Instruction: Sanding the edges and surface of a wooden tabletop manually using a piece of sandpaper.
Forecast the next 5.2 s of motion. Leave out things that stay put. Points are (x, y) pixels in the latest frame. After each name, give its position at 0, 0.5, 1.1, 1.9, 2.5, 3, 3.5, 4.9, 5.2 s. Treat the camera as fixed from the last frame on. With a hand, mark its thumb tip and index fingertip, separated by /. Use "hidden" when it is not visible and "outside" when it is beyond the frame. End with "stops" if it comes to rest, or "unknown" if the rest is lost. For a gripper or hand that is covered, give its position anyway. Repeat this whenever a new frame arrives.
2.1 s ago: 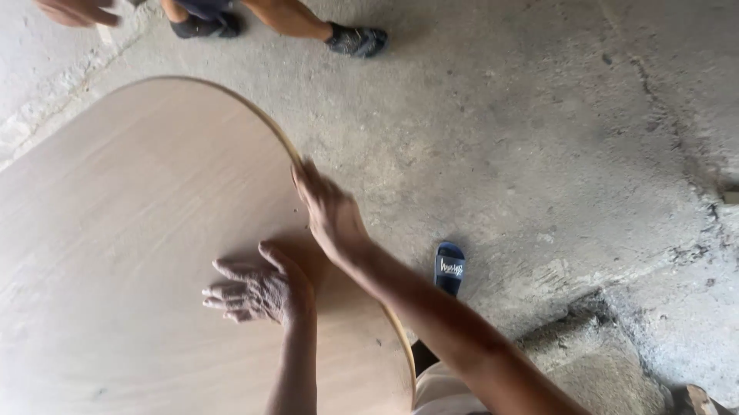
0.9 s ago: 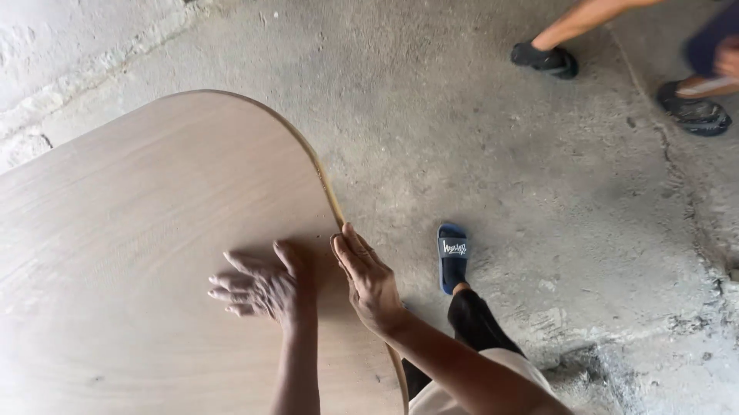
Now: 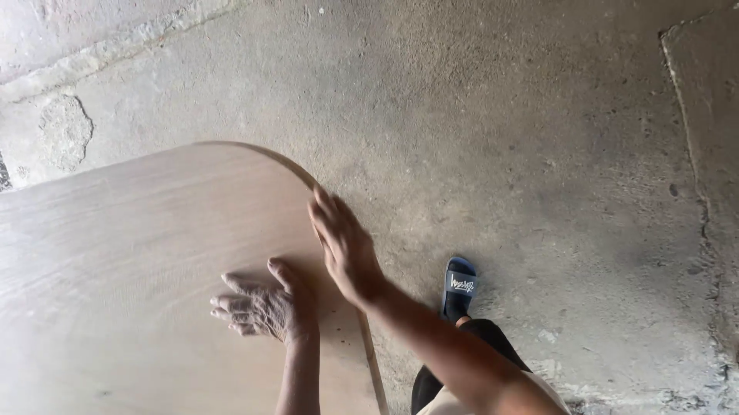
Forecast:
folded brown sandpaper: (315, 207) (344, 220) (365, 298) (340, 216) (357, 239) (336, 198) (287, 150) (306, 160) (260, 147)
left hand: (271, 257)/(219, 278) (272, 258)/(219, 277) (269, 253)/(218, 273) (262, 257)/(213, 276) (264, 253)/(213, 274) (265, 262)/(215, 282) (202, 220)/(162, 249) (208, 221)/(167, 250) (209, 227)/(163, 253)
right hand: (322, 219)/(310, 199) (349, 215)/(334, 211) (369, 278)/(355, 281) (352, 232)/(333, 225) (360, 245)/(346, 244) (342, 215)/(323, 207) (294, 153)/(288, 167) (301, 151)/(298, 169) (256, 145)/(255, 158)

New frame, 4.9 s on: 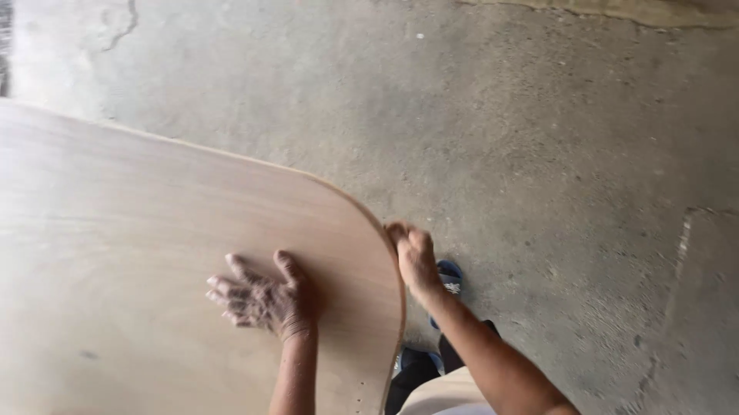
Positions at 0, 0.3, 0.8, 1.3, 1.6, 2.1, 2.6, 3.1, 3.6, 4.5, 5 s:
folded brown sandpaper: (393, 232) (364, 209) (371, 202) (369, 206) (396, 241) (395, 234) (397, 261) (396, 259) (385, 236) (389, 240) (349, 184)
right hand: (393, 223)/(381, 234) (363, 208)/(351, 214) (367, 204)/(360, 212) (377, 208)/(364, 210) (400, 234)/(392, 237) (399, 228)/(391, 226) (402, 254)/(395, 253) (400, 252)/(390, 245) (385, 231)/(376, 227) (382, 217)/(371, 216) (337, 167)/(331, 175)

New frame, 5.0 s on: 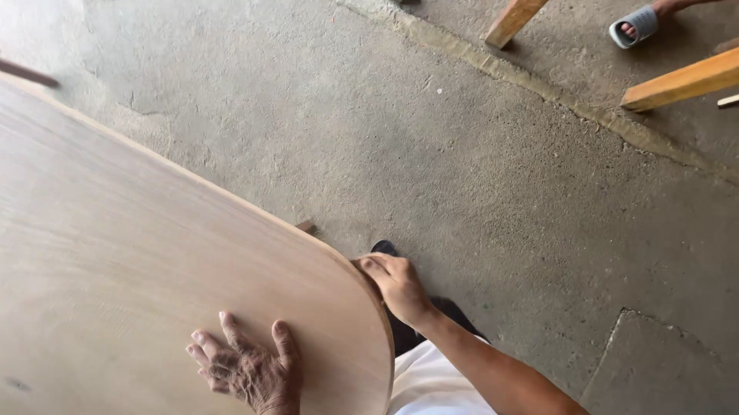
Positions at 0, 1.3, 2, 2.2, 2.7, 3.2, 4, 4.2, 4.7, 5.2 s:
folded brown sandpaper: (365, 274) (253, 200) (205, 177) (292, 219) (275, 210) (260, 203) (305, 224) (245, 194) (237, 190) (240, 195)
left hand: (280, 324)/(219, 318) (205, 241)/(149, 267) stops
right hand: (359, 257)/(348, 258) (258, 197)/(257, 206) (216, 176)/(215, 191) (284, 210)/(281, 224) (267, 200)/(267, 213) (257, 193)/(254, 204) (296, 207)/(287, 215) (244, 191)/(245, 198) (240, 186)/(240, 197) (244, 193)/(242, 207)

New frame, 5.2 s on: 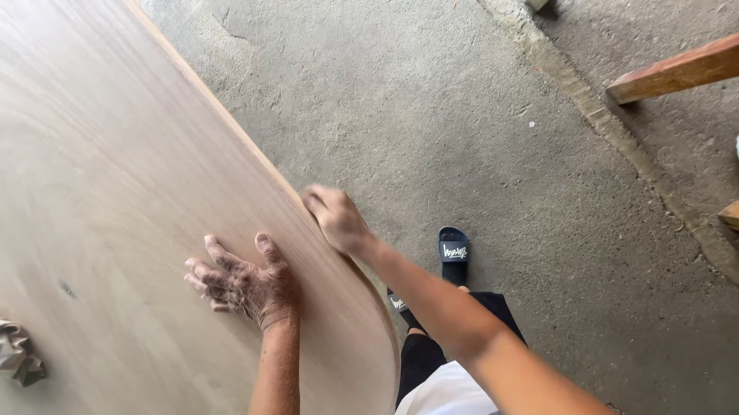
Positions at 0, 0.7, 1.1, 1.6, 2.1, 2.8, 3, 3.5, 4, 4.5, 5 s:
folded brown sandpaper: (308, 201) (338, 238) (313, 210) (306, 204) (315, 213) (355, 264) (394, 319) (396, 323) (397, 325) (403, 366) (410, 365)
left hand: (261, 236)/(204, 240) (264, 237)/(206, 243) (264, 237)/(206, 243) (259, 235)/(202, 242) (258, 236)/(201, 241) (259, 235)/(201, 241) (259, 234)/(202, 238) (255, 233)/(200, 240) (256, 233)/(200, 240) (275, 255)/(208, 251) (309, 327)/(260, 307)
right hand: (313, 201)/(306, 211) (343, 238)/(332, 243) (314, 214)/(307, 220) (315, 211)/(308, 217) (319, 217)/(312, 223) (357, 266)/(348, 275) (395, 308)/(384, 312) (397, 312)/(382, 314) (396, 308)/(382, 314) (408, 357)/(393, 348) (409, 354)/(398, 342)

